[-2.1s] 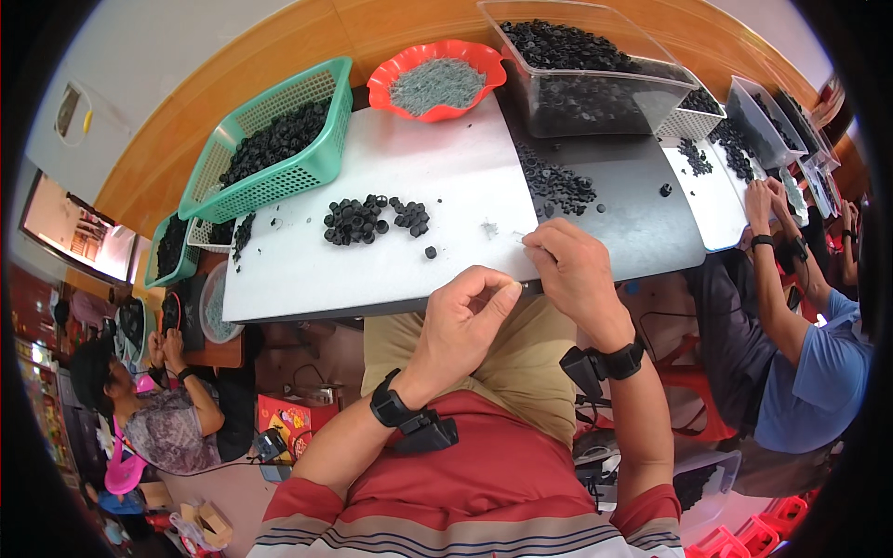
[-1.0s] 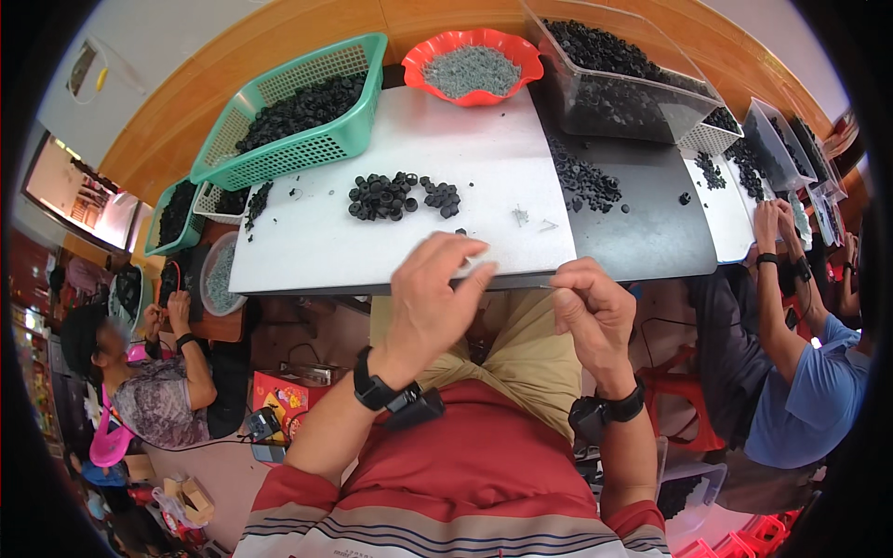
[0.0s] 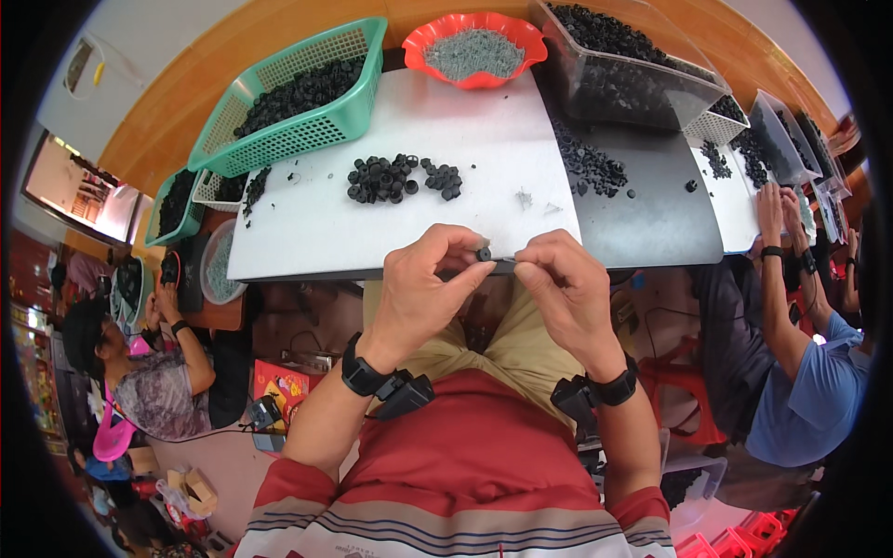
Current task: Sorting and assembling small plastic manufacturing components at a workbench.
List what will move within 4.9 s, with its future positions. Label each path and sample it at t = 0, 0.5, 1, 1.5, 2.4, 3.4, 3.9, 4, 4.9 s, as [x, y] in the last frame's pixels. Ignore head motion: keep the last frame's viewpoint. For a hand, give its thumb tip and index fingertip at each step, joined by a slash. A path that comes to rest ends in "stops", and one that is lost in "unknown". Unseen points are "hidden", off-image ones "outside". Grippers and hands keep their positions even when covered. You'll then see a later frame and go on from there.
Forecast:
small grey plastic pin: [505, 258] [506, 261] hidden hidden hidden [467, 249] [500, 261] [504, 260] [525, 272]
black round plastic cap: [483, 254] [493, 268] [494, 271] [471, 265] [435, 264] [470, 251] [505, 265] [510, 262] [533, 277]
black round plastic cap: [412, 187] [412, 187] [412, 187] [412, 187] [412, 187] [412, 187] [406, 187] [408, 190] [428, 220]
left hand: [485, 267]/[476, 241] [492, 282]/[487, 252] [497, 284]/[495, 256] [473, 276]/[481, 254] [427, 251]/[441, 252] [419, 221]/[413, 198] [418, 204]/[417, 196] [417, 209]/[415, 202] [424, 242]/[429, 228]
right hand: [520, 269]/[522, 260] [514, 278]/[515, 269] [509, 272]/[506, 268] [489, 288]/[482, 261] [443, 278]/[444, 257] [470, 266]/[474, 245] [501, 281]/[509, 260] [506, 280]/[514, 259] [525, 293]/[535, 269]

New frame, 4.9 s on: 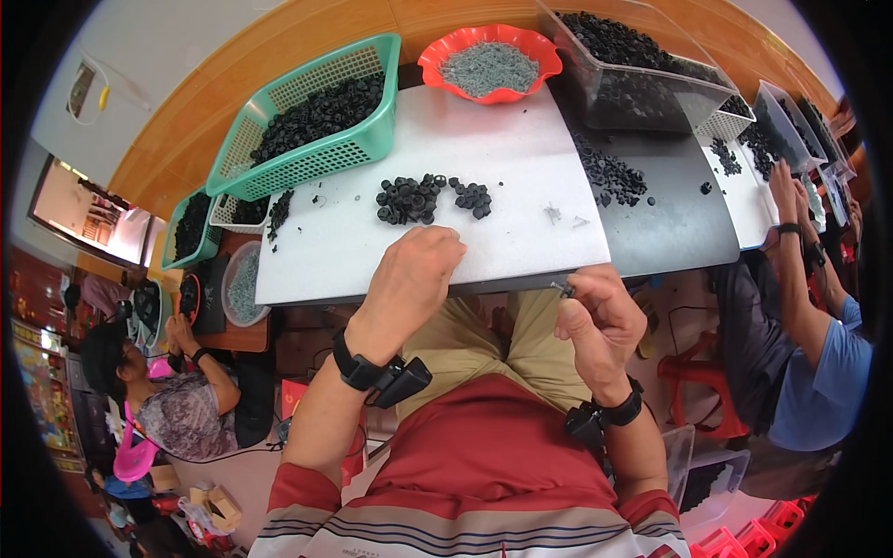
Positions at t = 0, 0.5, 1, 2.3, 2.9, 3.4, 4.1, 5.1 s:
small grey plastic pin: [558, 286] [549, 281] [516, 276] hidden hidden hidden hidden hidden
black round plastic cap: [567, 290] [558, 286] [527, 278] [507, 278] [516, 284] [526, 284] [524, 291] [536, 303]
black round plastic cap: [460, 239] [475, 258] [480, 263] [497, 273] [509, 282] [519, 283] [518, 289] [534, 301]
left hand: [455, 260]/[460, 246] [473, 270]/[474, 251] [468, 274]/[475, 251] [476, 277]/[489, 256] [490, 283]/[501, 264] [499, 286]/[511, 268] [500, 291]/[512, 277] [521, 308]/[528, 288]
right hand: [559, 306]/[568, 282] [550, 301]/[557, 279] [522, 293]/[530, 270] [506, 290]/[510, 270] [515, 298]/[519, 274] [525, 297]/[530, 275] [524, 300]/[530, 284] [533, 309]/[546, 297]

